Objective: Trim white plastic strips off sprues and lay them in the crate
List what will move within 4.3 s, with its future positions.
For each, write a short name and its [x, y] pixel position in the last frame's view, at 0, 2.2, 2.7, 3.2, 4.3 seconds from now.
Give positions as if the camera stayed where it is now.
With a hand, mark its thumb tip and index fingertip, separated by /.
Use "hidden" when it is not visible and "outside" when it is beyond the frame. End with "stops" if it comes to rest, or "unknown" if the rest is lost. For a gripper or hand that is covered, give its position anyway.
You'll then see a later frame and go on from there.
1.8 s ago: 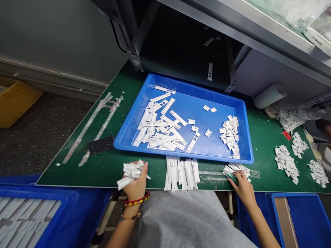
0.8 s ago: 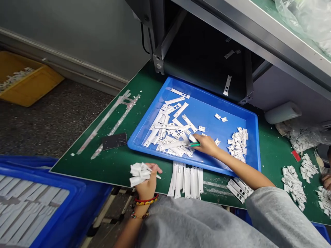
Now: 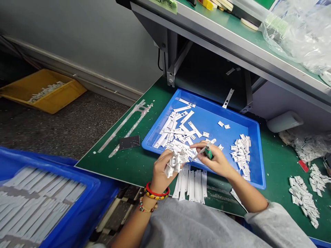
bunch of white plastic strips: [176, 161] [161, 164] [160, 173] hidden [145, 217]
green-handled trimming knife: [205, 152] [195, 170] [174, 175] [185, 178] [180, 191]
left hand: [182, 160]/[182, 158] [164, 165]/[161, 162] [169, 175]/[166, 172] unknown
right hand: [195, 157]/[189, 151] [193, 165]/[193, 161] [162, 179]/[164, 162] [181, 184]/[184, 187] [181, 197]/[169, 192]

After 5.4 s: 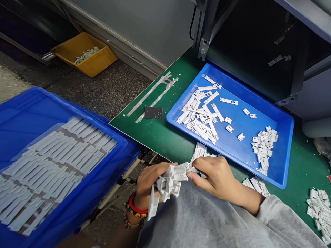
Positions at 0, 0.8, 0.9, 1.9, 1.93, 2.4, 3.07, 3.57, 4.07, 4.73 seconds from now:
bunch of white plastic strips: [169, 182] [163, 171] [167, 171] [173, 172] [172, 172] [169, 170] [179, 145] [163, 155] [173, 139] [161, 162]
green-handled trimming knife: [199, 173] [197, 161] [197, 163] [201, 162] [201, 162] [200, 162] [219, 147] [201, 153] [197, 153] [197, 158]
single white plastic strip: hidden hidden hidden hidden hidden hidden hidden [185, 166] [190, 152] [190, 153]
left hand: [170, 178]/[175, 167] [169, 177]/[178, 180] [171, 178]/[181, 178] [174, 176]/[182, 179] [174, 176]/[182, 178] [174, 175]/[181, 170] [182, 148]/[182, 146] [179, 158]/[178, 161] [183, 140]/[182, 142] [177, 163]/[176, 160]
right hand: [188, 173]/[198, 179] [186, 168]/[191, 168] [186, 170]/[190, 170] [188, 168]/[203, 168] [188, 167]/[203, 168] [189, 165]/[203, 168] [211, 147]/[217, 154] [203, 156]/[194, 151] [198, 154]/[192, 152] [200, 162]/[192, 159]

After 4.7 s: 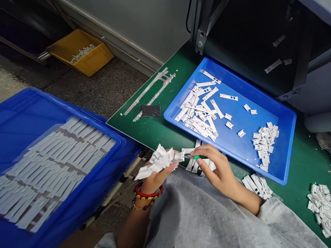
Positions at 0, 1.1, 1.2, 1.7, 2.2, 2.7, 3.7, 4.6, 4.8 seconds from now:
bunch of white plastic strips: [159, 161] [158, 168] [158, 168] [161, 171] [164, 174] [162, 167] [164, 167] [161, 149] [164, 151]
green-handled trimming knife: [195, 157] [199, 150] [199, 155] [197, 167] [194, 166] [196, 161] [201, 157] [223, 156] [224, 157]
single white plastic strip: hidden hidden hidden hidden hidden [181, 169] [185, 167] [187, 138] [188, 138]
left hand: [176, 162]/[175, 158] [176, 166]/[178, 162] [176, 166]/[178, 162] [176, 165]/[181, 161] [175, 165]/[176, 162] [174, 173]/[179, 168] [178, 173]/[181, 168] [175, 151]/[171, 151] [176, 152]/[174, 152]
right hand: [198, 161]/[190, 157] [201, 155]/[194, 152] [203, 157]/[193, 154] [187, 167]/[194, 173] [186, 168]/[194, 175] [188, 166]/[191, 168] [187, 169]/[190, 164] [197, 151]/[195, 144] [196, 153]/[195, 143]

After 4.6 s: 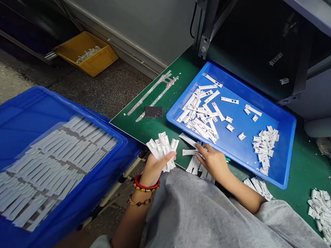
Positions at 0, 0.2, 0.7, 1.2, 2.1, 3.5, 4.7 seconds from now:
bunch of white plastic strips: [163, 149] [165, 151] [166, 159] [167, 163] [166, 167] hidden [181, 173]
green-handled trimming knife: [223, 158] [224, 159] [212, 156] [212, 156] [199, 172] [204, 165] [199, 159]
left hand: [176, 152]/[172, 151] [177, 153]/[175, 152] [178, 166]/[176, 163] [180, 174]/[181, 172] [178, 178]/[179, 176] unknown
right hand: [197, 153]/[195, 145] [196, 154]/[196, 145] [200, 159]/[192, 160] [199, 168]/[186, 168] [190, 177]/[195, 182] [190, 171]/[186, 165] [194, 161]/[200, 172]

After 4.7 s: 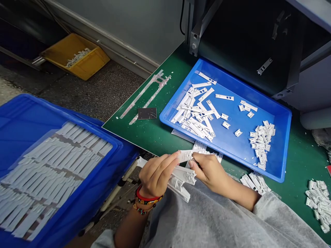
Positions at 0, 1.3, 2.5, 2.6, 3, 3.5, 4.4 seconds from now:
bunch of white plastic strips: [176, 175] [155, 151] [164, 162] [165, 163] [167, 164] [164, 170] [161, 178]
green-handled trimming knife: [193, 160] [190, 169] [204, 156] [208, 153] [207, 152] [206, 155] [194, 163]
left hand: [175, 166]/[180, 160] [155, 138]/[156, 146] [176, 165]/[180, 161] unknown
right hand: [188, 163]/[195, 173] [183, 176]/[184, 174] [191, 164]/[187, 168] [191, 163]/[187, 166] [192, 161]/[185, 165] [193, 164]/[189, 163] [191, 165]/[186, 166]

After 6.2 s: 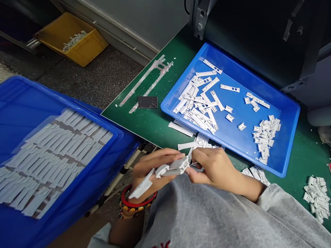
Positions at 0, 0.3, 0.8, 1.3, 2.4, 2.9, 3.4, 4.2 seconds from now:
bunch of white plastic strips: [164, 170] [165, 171] [165, 171] [167, 171] [164, 164] [166, 170] [167, 168] [171, 141]
green-handled trimming knife: [197, 166] [195, 166] [195, 166] [195, 165] [191, 174] [194, 166] [191, 169] [205, 144]
left hand: [181, 166]/[185, 160] [181, 167]/[185, 160] [179, 166]/[185, 160] [180, 167]/[188, 159] [174, 160]/[180, 154] [180, 173]/[188, 179] [179, 173]/[182, 178] [179, 141]/[179, 138]
right hand: [182, 172]/[193, 168] [183, 171]/[194, 169] [182, 171]/[194, 170] [184, 166]/[194, 170] [182, 180]/[194, 181] [184, 173]/[195, 177] [181, 177]/[187, 182] [205, 146]/[203, 149]

